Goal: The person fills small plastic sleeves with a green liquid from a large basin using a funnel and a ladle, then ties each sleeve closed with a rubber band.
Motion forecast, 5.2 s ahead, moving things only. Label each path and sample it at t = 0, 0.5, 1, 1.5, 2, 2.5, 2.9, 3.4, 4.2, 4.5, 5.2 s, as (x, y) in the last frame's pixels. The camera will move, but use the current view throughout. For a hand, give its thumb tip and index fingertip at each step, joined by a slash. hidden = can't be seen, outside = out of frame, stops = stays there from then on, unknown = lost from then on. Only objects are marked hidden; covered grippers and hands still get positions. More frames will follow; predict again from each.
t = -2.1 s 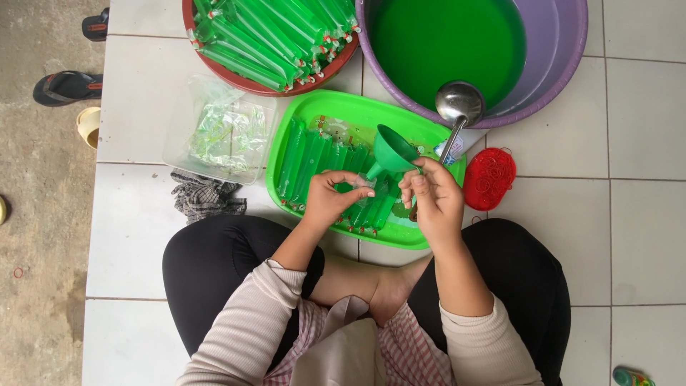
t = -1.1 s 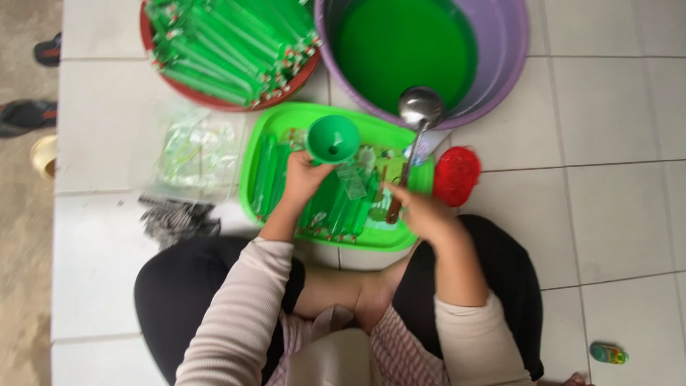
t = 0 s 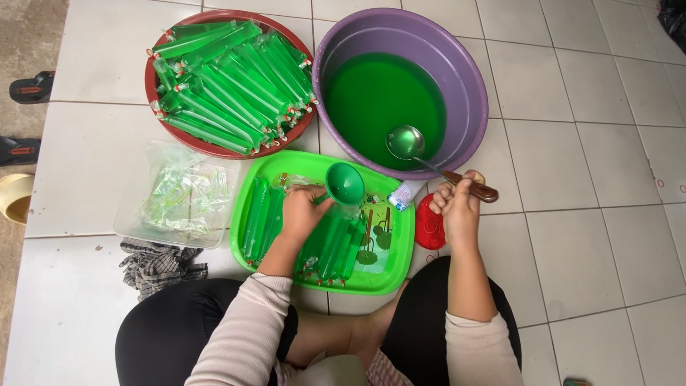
green plastic funnel: (344, 183) (337, 174) (344, 176) (350, 171) (334, 160) (333, 156) (333, 163) (335, 155) (335, 157) (329, 160) (354, 172)
metal ladle with brown handle: (438, 170) (415, 198) (412, 229) (451, 164) (432, 161) (441, 164) (406, 209) (437, 154) (452, 164) (418, 185) (392, 193)
clear plastic sleeve: (342, 212) (342, 206) (344, 209) (343, 207) (335, 198) (336, 194) (337, 195) (335, 194) (335, 194) (334, 196) (344, 207)
left hand: (333, 201)/(330, 193) (334, 196)/(329, 188) (345, 195)/(341, 184) (348, 181)/(348, 184) (331, 174)/(330, 180) (332, 177)/(330, 173) (334, 177)/(332, 171) (333, 175)/(331, 169) (333, 177)/(331, 170) (331, 176)/(330, 170) (344, 188)/(346, 179)
right hand: (471, 179)/(462, 175) (469, 235)/(454, 225) (431, 319)/(436, 304) (481, 196)/(468, 194) (465, 167)/(457, 165) (516, 207)/(494, 192) (427, 300)/(433, 280) (439, 186)/(444, 181) (529, 210)/(505, 191) (483, 250)/(470, 226) (382, 229)/(385, 198)

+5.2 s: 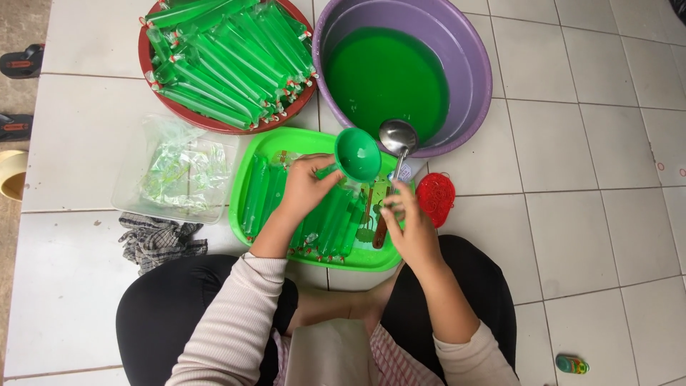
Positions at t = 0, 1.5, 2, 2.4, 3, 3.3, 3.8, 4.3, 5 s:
green plastic funnel: (357, 155) (373, 201) stops
clear plastic sleeve: (346, 192) (336, 174) (340, 181) (353, 213) (351, 210) (346, 213) (335, 209) (332, 212) (354, 214)
left hand: (346, 173)/(348, 163) (334, 165)/(332, 149) (344, 186)/(347, 187) (368, 210)/(370, 212) (357, 192)/(358, 197) (351, 190)/(353, 194) (338, 191)/(342, 192) (334, 195)/(337, 196) (352, 209)/(358, 217)
right hand: (385, 215)/(388, 183) (342, 164)/(341, 156) (339, 171)/(335, 168) (372, 228)/(342, 195) (354, 217)/(352, 206) (337, 222)/(346, 211) (334, 216)/(332, 206) (332, 211)/(322, 218) (342, 213)/(347, 209)

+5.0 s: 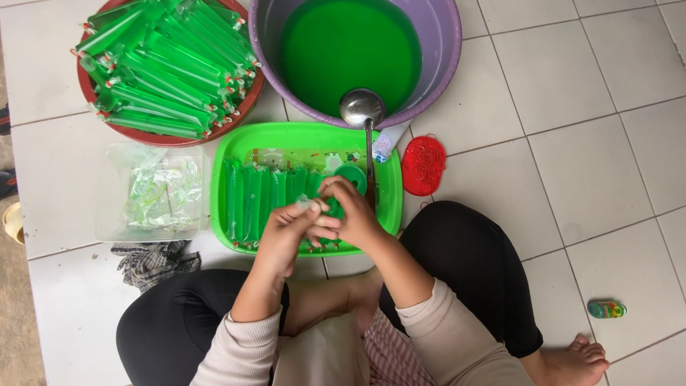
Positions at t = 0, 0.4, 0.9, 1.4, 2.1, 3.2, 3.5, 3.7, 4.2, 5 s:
clear plastic sleeve: (328, 209) (336, 214) (321, 215) (321, 212) (322, 200) (323, 200) (305, 195) (303, 196) (278, 213) (301, 236)
red rubber band: hidden hidden hidden (408, 176) (333, 204) (328, 205) (317, 213) (311, 218) (314, 230) (320, 246)
left hand: (320, 206)/(329, 212) (338, 213)/(348, 211) (317, 210)/(329, 208) (321, 210)/(334, 206) (323, 192)/(334, 191) (322, 191)/(329, 188) (307, 183)/(318, 184) (305, 186)/(315, 186) (278, 211)/(283, 225) (303, 235)/(303, 250)
right hand: (319, 209)/(322, 204) (360, 220)/(352, 183) (426, 168)/(425, 163) (410, 161)/(409, 160) (338, 204)/(338, 203) (333, 208)/(333, 208) (326, 217)/(323, 216) (329, 227)/(328, 229) (345, 235)/(363, 243) (326, 275)/(337, 268)

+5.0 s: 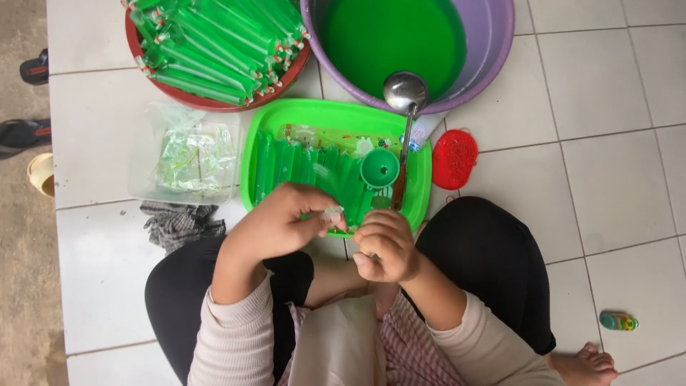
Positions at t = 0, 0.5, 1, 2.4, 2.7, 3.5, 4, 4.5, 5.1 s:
clear plastic sleeve: (332, 217) (321, 185) (405, 243) (362, 230) (364, 223) (333, 195) (336, 202) (337, 206) (328, 218)
red rubber band: (346, 231) (328, 206) (355, 205) hidden hidden (338, 185) (338, 194) (343, 199) hidden
left hand: (335, 216)/(333, 231) (312, 183)/(321, 183) (353, 199)/(364, 210) (359, 233)/(359, 233) (367, 226)/(366, 228) (338, 183)/(337, 178) (330, 196)/(332, 190) (342, 199)/(343, 195) (196, 191)/(200, 185)
right hand: (351, 259)/(360, 254) (332, 236)/(340, 232) (332, 200)/(344, 171) (362, 201)/(358, 208) (366, 192)/(359, 201) (354, 199)/(345, 181) (346, 196)/(342, 191) (352, 194)/(343, 194) (313, 242)/(308, 243)

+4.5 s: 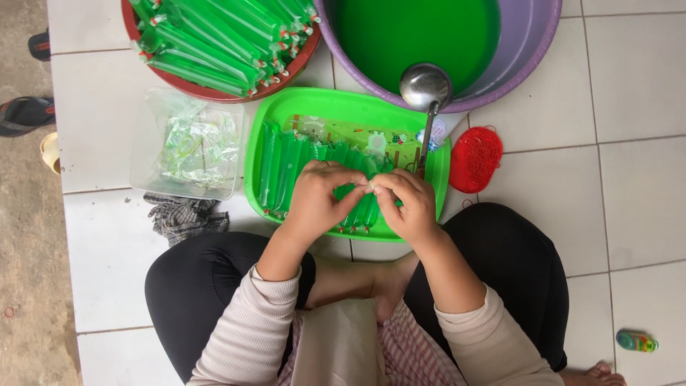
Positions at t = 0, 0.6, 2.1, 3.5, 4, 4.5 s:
green plastic funnel: (408, 169) (408, 169) hidden (373, 209) stops
clear plastic sleeve: (363, 198) (352, 211) stops
left hand: (367, 188)/(369, 183) (213, 167)/(218, 160) (332, 179)/(333, 152) (343, 177)/(327, 169) (344, 177)/(329, 166) (348, 180)/(336, 166)
right hand: (378, 183)/(369, 183) (331, 229)/(327, 229) (360, 165)/(355, 157) (362, 223)/(381, 219) (375, 219)/(375, 185) (390, 216)/(377, 173)

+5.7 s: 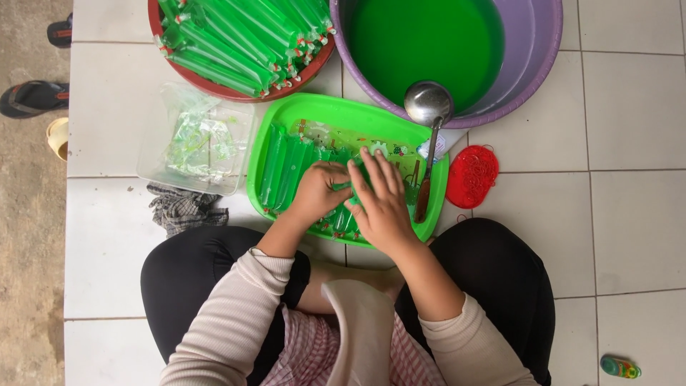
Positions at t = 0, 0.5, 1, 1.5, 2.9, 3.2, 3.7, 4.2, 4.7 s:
green plastic funnel: (359, 177) (369, 175) (357, 159) (359, 161) (362, 139) (360, 148) (368, 132) (362, 126) (364, 128)
metal ladle with brown handle: (430, 153) (435, 158) (459, 135) (495, 125) (502, 167) (498, 140) (513, 135) (475, 179) (478, 189)
clear plastic sleeve: (345, 190) (359, 204) (363, 190) (366, 194) (360, 179) (359, 194) (356, 177) stops
left hand: (360, 190)/(361, 181) (363, 184)/(359, 182) (356, 176)/(349, 179) (357, 180)/(351, 182) (364, 155)/(361, 156) (361, 164)/(352, 170) (352, 155)/(351, 142) (363, 155)/(357, 137) (367, 156)/(365, 144)
right hand: (346, 199)/(350, 160) (432, 225)/(409, 195) (446, 173)/(449, 159) (504, 145)/(505, 138) (555, 236)/(547, 211) (505, 158)/(507, 149) (581, 152)/(560, 141) (521, 265)/(519, 223) (497, 288)/(505, 268)

